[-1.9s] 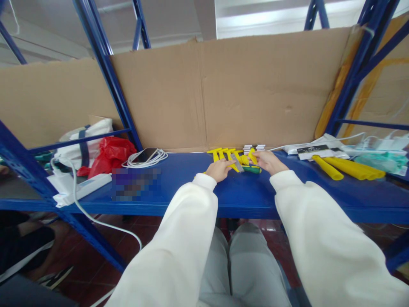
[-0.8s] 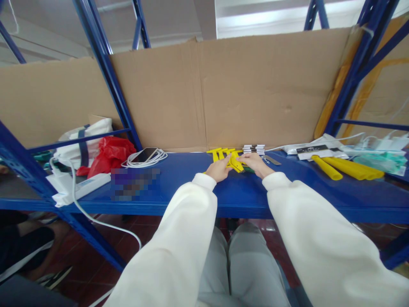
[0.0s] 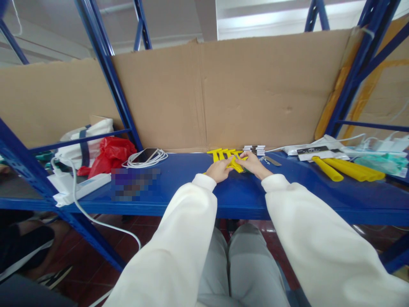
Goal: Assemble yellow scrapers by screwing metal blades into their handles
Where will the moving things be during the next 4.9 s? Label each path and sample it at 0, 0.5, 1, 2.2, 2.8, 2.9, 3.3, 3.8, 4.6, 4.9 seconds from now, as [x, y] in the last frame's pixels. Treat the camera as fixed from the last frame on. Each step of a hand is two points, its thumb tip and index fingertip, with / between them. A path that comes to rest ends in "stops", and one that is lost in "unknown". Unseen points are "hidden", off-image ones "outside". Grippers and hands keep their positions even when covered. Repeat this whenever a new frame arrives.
right hand: [232, 160]/[241, 157] [232, 159]/[240, 157] [233, 159]/[239, 161] [233, 165]/[236, 166] [266, 161]/[261, 156] [266, 163]/[260, 159] [261, 162]/[257, 160] [260, 162]/[256, 163] [257, 165]/[256, 167] [257, 165]/[257, 167]

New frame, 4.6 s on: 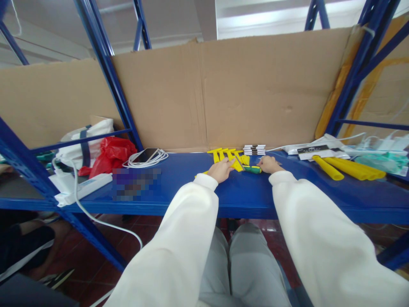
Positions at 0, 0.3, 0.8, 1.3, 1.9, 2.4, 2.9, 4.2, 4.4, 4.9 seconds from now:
left hand: [232, 168]/[234, 159] [232, 168]/[234, 159] [231, 168]/[234, 160] [231, 168]/[234, 160] [233, 171]/[238, 166] [235, 172]/[239, 169] [236, 172]/[240, 169] [231, 164]/[234, 160] stops
right hand: [258, 165]/[257, 167] [257, 164]/[258, 166] [257, 164]/[257, 166] [258, 163]/[257, 165] [241, 157]/[244, 160] [239, 161]/[241, 163] [239, 161]/[241, 164] [235, 160]/[238, 159] [233, 162]/[238, 164] [232, 164]/[238, 166]

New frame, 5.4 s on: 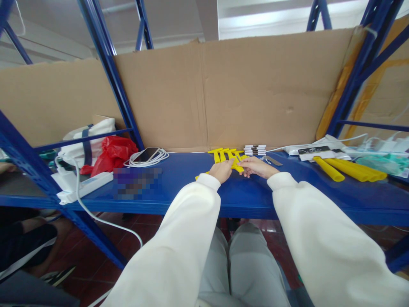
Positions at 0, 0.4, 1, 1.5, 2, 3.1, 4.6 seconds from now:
yellow scraper handle: [235, 165] [233, 162] [220, 143] [223, 172] stops
left hand: [228, 168]/[233, 159] [226, 166]/[232, 156] [223, 144]/[224, 141] [230, 157]/[226, 154] [233, 160]/[230, 156] stops
right hand: [232, 164]/[239, 168] [235, 156]/[241, 162] [272, 162]/[267, 160] [271, 162]/[269, 163] [270, 163]/[267, 163] [264, 165]/[264, 161] [262, 168]/[262, 165]

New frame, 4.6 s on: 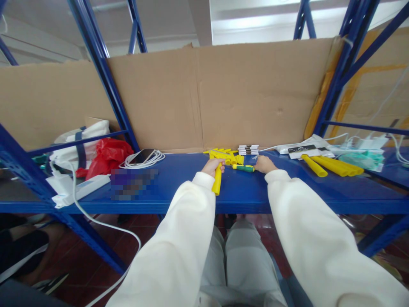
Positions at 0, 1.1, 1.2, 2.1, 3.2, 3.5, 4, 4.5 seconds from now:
right hand: [255, 167]/[255, 164] [227, 151]/[231, 151] [223, 153]/[229, 153] [224, 160]/[229, 159] [228, 158]/[230, 159] [227, 157]/[231, 157] [226, 154]/[232, 152] [226, 155]/[232, 153]

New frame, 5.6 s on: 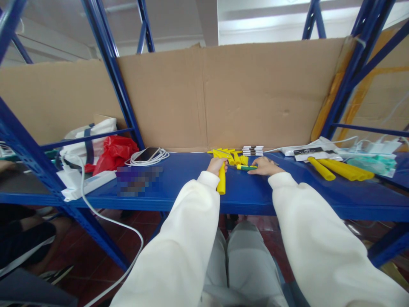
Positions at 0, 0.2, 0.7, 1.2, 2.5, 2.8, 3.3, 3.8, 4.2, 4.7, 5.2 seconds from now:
green and yellow screwdriver: [247, 166] [248, 165] [256, 151] [254, 151] stops

